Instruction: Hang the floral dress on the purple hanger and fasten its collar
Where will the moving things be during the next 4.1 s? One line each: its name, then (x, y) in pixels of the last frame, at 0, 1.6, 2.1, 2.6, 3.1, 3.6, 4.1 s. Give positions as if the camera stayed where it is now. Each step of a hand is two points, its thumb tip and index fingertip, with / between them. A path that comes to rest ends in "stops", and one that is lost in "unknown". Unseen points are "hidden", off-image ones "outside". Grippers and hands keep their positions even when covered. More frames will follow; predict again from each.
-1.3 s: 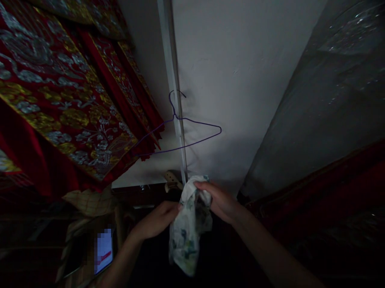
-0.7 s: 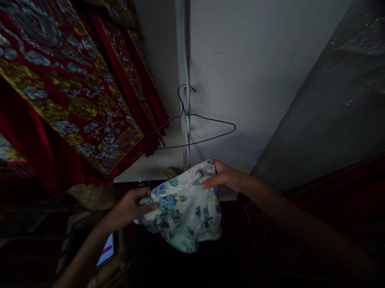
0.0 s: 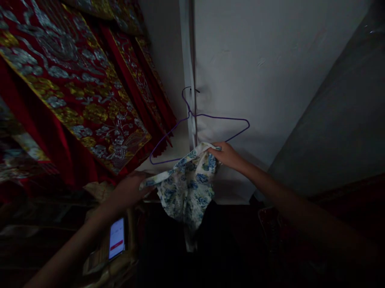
white dress with blue floral print: (185, 188) (200, 168) (164, 222) (185, 184) (183, 184) (179, 178) (184, 174)
purple wire hanger: (194, 126) (184, 118) (151, 160) (210, 131) (195, 128) (199, 123) (199, 123)
left hand: (152, 186)/(155, 182) (159, 128)/(156, 131) (169, 128)/(183, 139) (169, 160)/(181, 163) (171, 190)/(169, 185) (175, 208)/(171, 198) (192, 214)/(180, 203)
right hand: (205, 149)/(204, 153) (256, 115)/(226, 123) (189, 179)/(192, 143) (226, 161)/(235, 134) (220, 180)/(216, 160) (195, 203)/(195, 205) (206, 205)/(208, 214)

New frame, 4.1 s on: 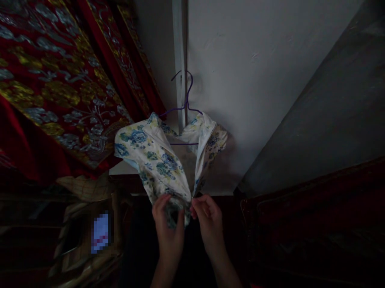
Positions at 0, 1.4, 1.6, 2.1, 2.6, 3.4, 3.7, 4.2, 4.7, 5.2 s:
white dress with blue floral print: (171, 168) (182, 167) (182, 167) (182, 167) (184, 168) (190, 172) (189, 172) (190, 171) (189, 171) (185, 168)
left hand: (178, 208)/(167, 197) (201, 217)/(199, 224) (202, 217)/(202, 223) (201, 219)/(201, 226) (199, 220)/(199, 228) (193, 135)/(195, 131) (190, 137)/(191, 137) (189, 137)/(191, 137) (187, 141)/(190, 141) (188, 138)/(191, 141)
right hand: (192, 199)/(194, 207) (191, 140)/(193, 145) (190, 141)/(193, 146) (191, 144)/(193, 148) (197, 138)/(196, 141) (201, 135)/(200, 143) (200, 137)/(199, 145) (199, 137)/(196, 146) (196, 142)/(194, 148) (189, 147)/(196, 134)

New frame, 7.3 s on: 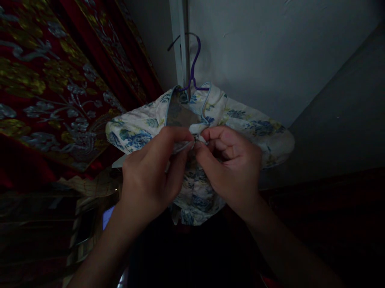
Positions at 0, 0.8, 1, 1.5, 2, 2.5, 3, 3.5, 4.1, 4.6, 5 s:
white dress with blue floral print: (194, 172) (195, 169) (193, 169) (193, 169) (193, 171) (187, 175) (187, 172) (183, 171) (182, 172) (186, 172) (178, 153)
left hand: (185, 150)/(193, 143) (185, 149)/(190, 144) (183, 148)/(187, 143) (184, 149)/(190, 146) (182, 155)/(189, 153) (184, 148)/(182, 144) (178, 143)/(178, 144) (171, 143)/(170, 140) (176, 145)/(176, 142) (174, 146)/(176, 143) (103, 122)/(108, 126)
right hand: (193, 143)/(197, 144) (198, 143)/(197, 146) (195, 142)/(185, 131) (194, 146)/(195, 153) (191, 146)/(191, 155) (185, 153)/(194, 140) (179, 146)/(186, 154) (184, 156)/(187, 165) (187, 156)/(191, 170) (187, 160)/(189, 167) (212, 180)/(216, 192)

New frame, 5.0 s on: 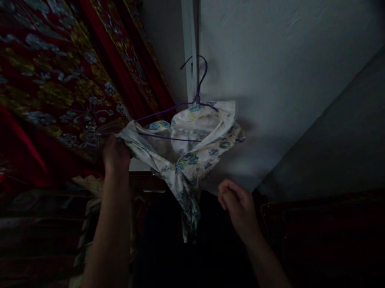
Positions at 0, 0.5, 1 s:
white dress with blue floral print: (186, 160) (217, 187) (223, 221)
left hand: (120, 130)/(125, 133) (202, 188)/(202, 191) (204, 223)/(204, 226)
right hand: (220, 188)/(224, 200) (199, 207)/(206, 186) (224, 192)/(225, 194)

